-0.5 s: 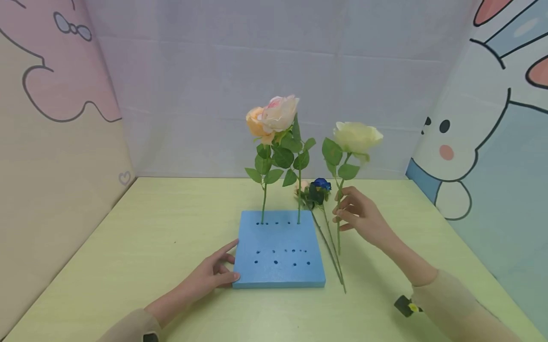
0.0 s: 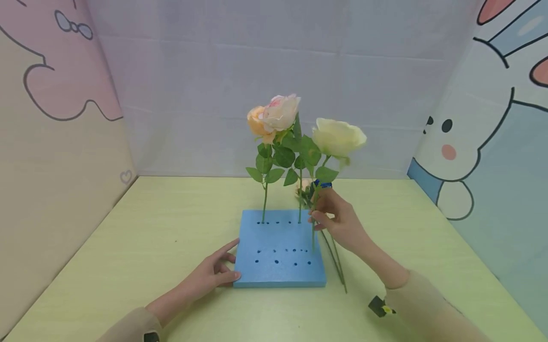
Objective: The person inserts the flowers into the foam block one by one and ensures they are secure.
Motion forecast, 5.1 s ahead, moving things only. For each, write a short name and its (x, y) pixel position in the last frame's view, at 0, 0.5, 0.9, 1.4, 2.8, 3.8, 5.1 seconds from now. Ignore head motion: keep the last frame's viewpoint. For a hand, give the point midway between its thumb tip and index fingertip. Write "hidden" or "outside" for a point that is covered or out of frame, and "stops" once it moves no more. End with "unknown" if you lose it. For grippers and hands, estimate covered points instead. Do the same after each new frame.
cream white rose: (320, 177) (291, 180) (277, 182) (266, 184) (257, 193) stops
right hand: (310, 208) (281, 211) (265, 211) (256, 213) (252, 222) stops

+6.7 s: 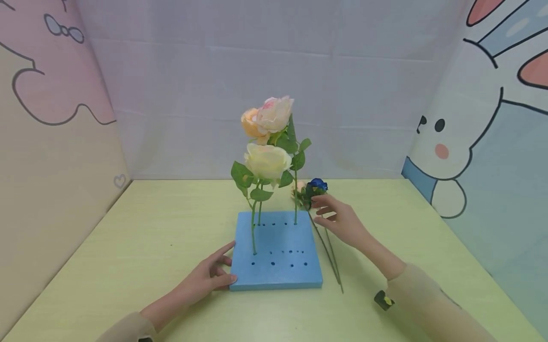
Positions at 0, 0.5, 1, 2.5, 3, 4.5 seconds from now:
small peach rose with dark stem: (312, 220) (312, 220) (312, 220) (319, 221) (322, 221) (328, 171)
right hand: (311, 210) (317, 214) (317, 223) (325, 231) (328, 229) (324, 200)

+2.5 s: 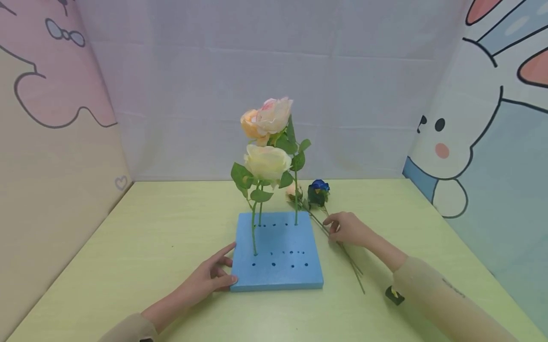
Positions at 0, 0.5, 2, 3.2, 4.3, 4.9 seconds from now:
small peach rose with dark stem: (319, 221) (321, 221) (329, 170) (290, 176) (285, 180) (286, 186)
right hand: (326, 232) (328, 229) (324, 201) (284, 211) (279, 207) (280, 216)

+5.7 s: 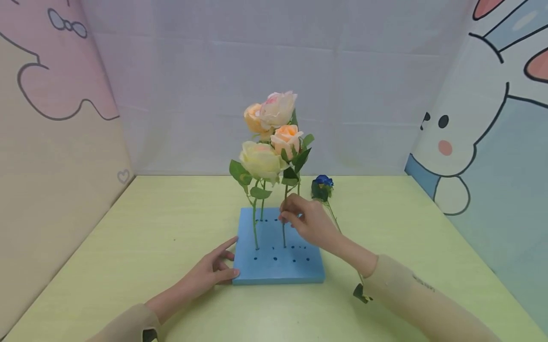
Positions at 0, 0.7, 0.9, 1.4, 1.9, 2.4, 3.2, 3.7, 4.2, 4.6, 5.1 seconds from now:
blue rose: (336, 220) (336, 220) (336, 220) (336, 220) (336, 220) (336, 220) (333, 222) (332, 221) (330, 209) (328, 192) (331, 182)
right hand: (280, 214) (280, 214) (281, 215) (296, 205) (329, 207) (335, 224) (332, 226) (331, 224) (331, 216) (328, 206) (329, 197)

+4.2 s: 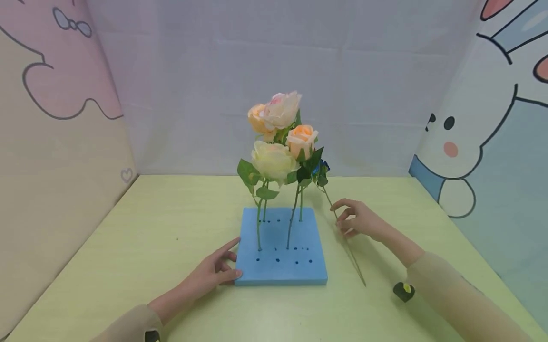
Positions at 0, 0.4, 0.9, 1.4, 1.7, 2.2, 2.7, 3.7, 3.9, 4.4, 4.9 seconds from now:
blue rose: (334, 211) (332, 194) (336, 184) (336, 171) (335, 167) (333, 165) (330, 164) (322, 166) (321, 166) (315, 169) (312, 172)
right hand: (334, 217) (332, 207) (333, 198) (331, 190) (329, 188) (324, 187) (321, 186) (312, 190) (311, 191) (307, 194) (304, 198)

